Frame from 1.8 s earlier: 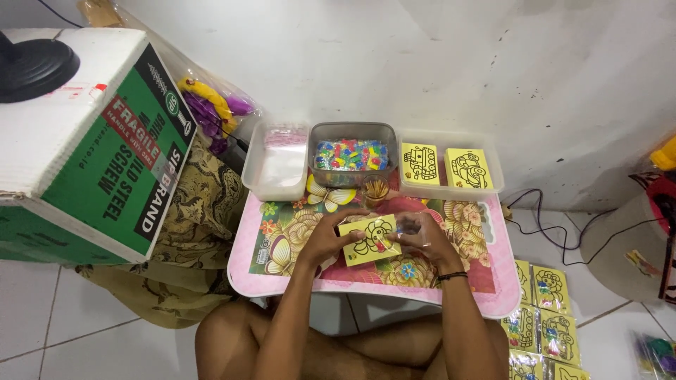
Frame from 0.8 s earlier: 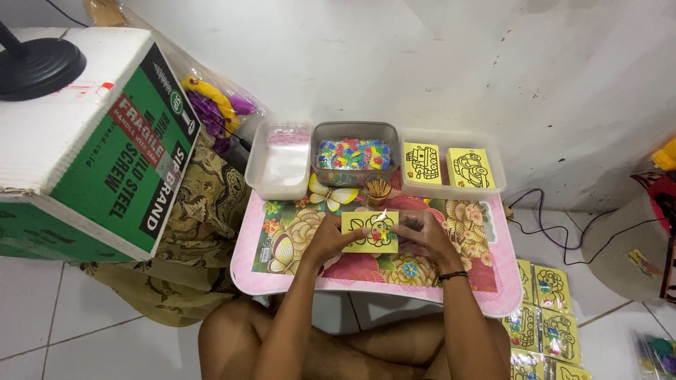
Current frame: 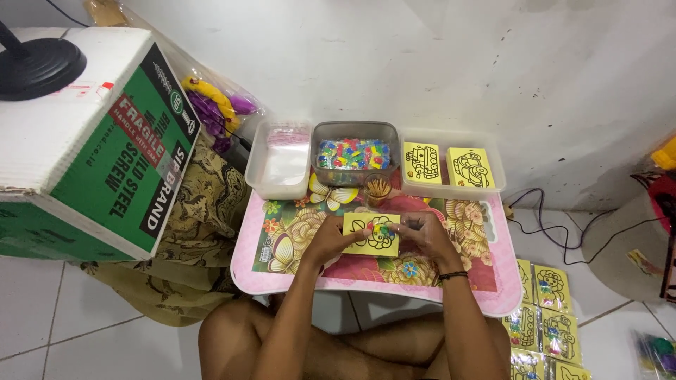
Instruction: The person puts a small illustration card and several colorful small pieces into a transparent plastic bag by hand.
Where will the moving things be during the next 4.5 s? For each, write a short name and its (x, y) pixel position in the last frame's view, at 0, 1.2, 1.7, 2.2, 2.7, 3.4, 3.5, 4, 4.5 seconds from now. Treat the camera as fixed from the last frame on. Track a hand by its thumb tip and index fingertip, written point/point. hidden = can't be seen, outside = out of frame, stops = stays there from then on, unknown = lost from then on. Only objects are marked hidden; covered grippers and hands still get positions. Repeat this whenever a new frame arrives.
right hand: (389, 229)/(402, 239) (390, 232)/(392, 231) stops

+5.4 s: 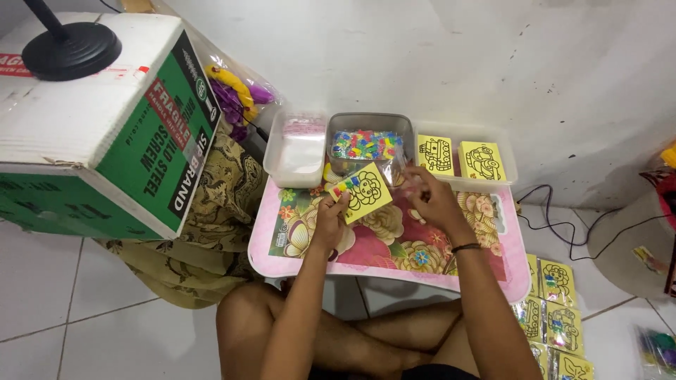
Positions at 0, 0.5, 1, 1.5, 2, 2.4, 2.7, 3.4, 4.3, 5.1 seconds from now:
clear plastic bag with yellow illustration card and colorful pieces: (362, 191) (364, 196) (365, 196) (368, 197) (367, 197) (368, 199) (368, 198) (373, 200) stops
thin wooden stick: hidden hidden hidden (407, 176) (421, 176) (423, 195) (415, 197) (422, 189) stops
left hand: (345, 193)/(352, 197) (345, 195)/(353, 199) (347, 194)/(353, 199) (352, 197)/(357, 202) (350, 197)/(355, 202) (351, 197)/(356, 203) (351, 197)/(356, 203) (358, 197)/(362, 205) stops
right hand: (410, 194)/(404, 173) (398, 207)/(400, 207) (405, 196)/(409, 197) (400, 190)/(414, 198) (430, 178)/(427, 177) (427, 203)/(435, 206) (418, 203)/(430, 207) (425, 200)/(433, 208) (432, 200)/(437, 205) (441, 202)/(439, 191)

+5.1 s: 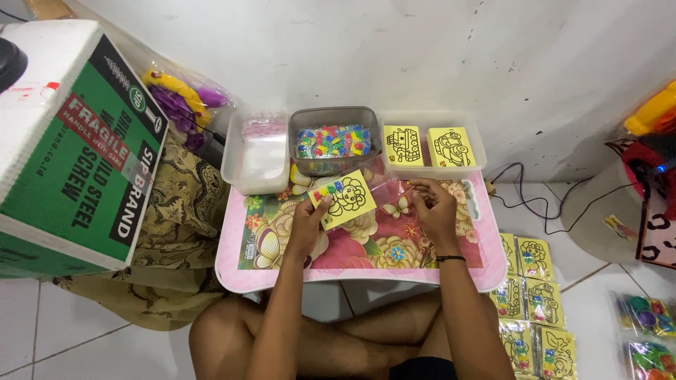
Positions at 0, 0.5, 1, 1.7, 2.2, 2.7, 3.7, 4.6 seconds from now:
clear plastic bag with yellow illustration card and colorful pieces: (344, 198) (344, 200) (343, 199) (345, 200) (346, 203) (346, 204) (353, 218) (351, 216)
left hand: (327, 198)/(334, 203) (327, 198)/(334, 204) (328, 197)/(334, 206) (328, 197)/(335, 207) (331, 197)/(334, 209) (330, 199)/(334, 213) (337, 212)/(335, 224) (344, 221)/(342, 220)
right hand: (414, 196)/(411, 184) (411, 192)/(410, 184) (410, 191)/(411, 188) (412, 192)/(421, 176) (420, 186)/(428, 178) (402, 186)/(406, 179) (367, 217)/(370, 207) (369, 213)/(371, 205)

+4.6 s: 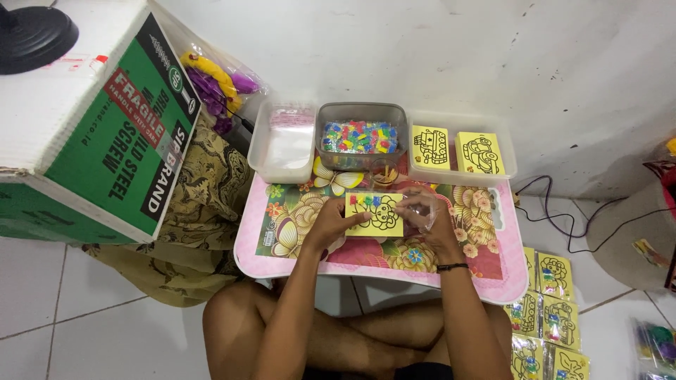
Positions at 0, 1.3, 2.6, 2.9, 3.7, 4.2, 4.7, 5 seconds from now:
clear plastic bag with yellow illustration card and colorful pieces: (375, 213) (373, 209) (373, 201) (390, 193) (386, 222) stops
left hand: (367, 217)/(366, 216) (365, 213)/(363, 212) (365, 205)/(366, 208) (368, 204)/(371, 218) (365, 208)/(357, 185) (366, 210)/(362, 187) (369, 211)/(367, 189) (368, 209)/(367, 190)
right hand: (393, 211)/(396, 204) (400, 208)/(393, 208) (399, 210)/(433, 169) (419, 193)/(456, 167) (404, 204)/(414, 177) (402, 204)/(402, 188) stops

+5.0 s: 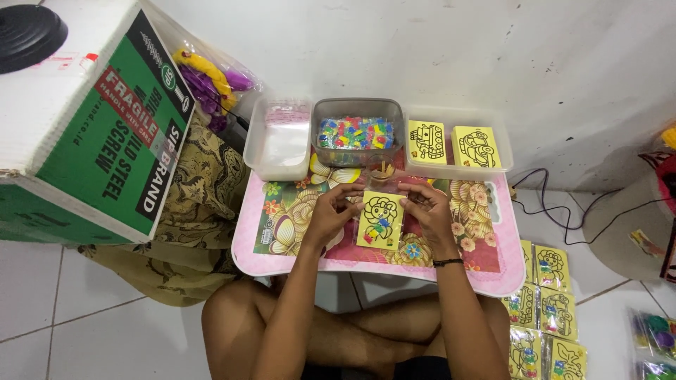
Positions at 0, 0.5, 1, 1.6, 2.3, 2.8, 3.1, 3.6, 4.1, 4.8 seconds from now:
left hand: (365, 206)/(363, 187) (362, 200)/(364, 194) (361, 200)/(362, 200) (362, 200)/(361, 203) (360, 197)/(361, 199) (360, 202)/(362, 198) (358, 198)/(358, 196) (369, 212)/(371, 198) (365, 206)/(367, 197) (375, 209)/(375, 196)
right hand: (398, 199)/(401, 184) (401, 199)/(400, 194) (401, 200)/(399, 198) (404, 201)/(401, 197) (402, 197)/(400, 195) (400, 196)/(400, 194) (396, 197)/(397, 193) (398, 198)/(401, 193) (389, 201)/(386, 195) (383, 204)/(388, 193)

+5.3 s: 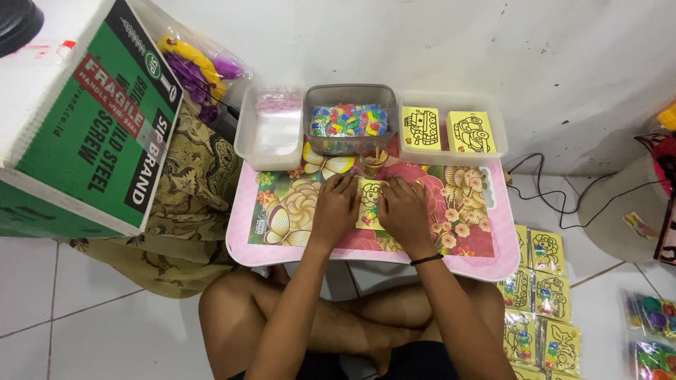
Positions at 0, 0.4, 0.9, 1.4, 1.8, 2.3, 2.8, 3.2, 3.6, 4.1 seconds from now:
clear plastic bag with yellow illustration card and colorful pieces: (370, 205) (375, 209) (378, 213) (377, 210) (378, 208) (393, 202) (397, 217) (431, 226) (503, 243) (565, 251)
left hand: (362, 193)/(360, 178) (359, 198)/(357, 183) (358, 196)/(355, 174) (358, 199)/(356, 176) (359, 200)/(356, 178) (355, 200)/(357, 188) (354, 200)/(361, 193) (355, 197)/(359, 190) stops
right hand: (379, 194)/(380, 183) (385, 197)/(391, 175) (390, 197)/(398, 172) (390, 197)/(396, 169) (392, 196)/(400, 169) (408, 190)/(411, 182) (409, 207)/(406, 201) (447, 220)/(443, 213) (520, 240)/(514, 231) (592, 251)/(593, 243)

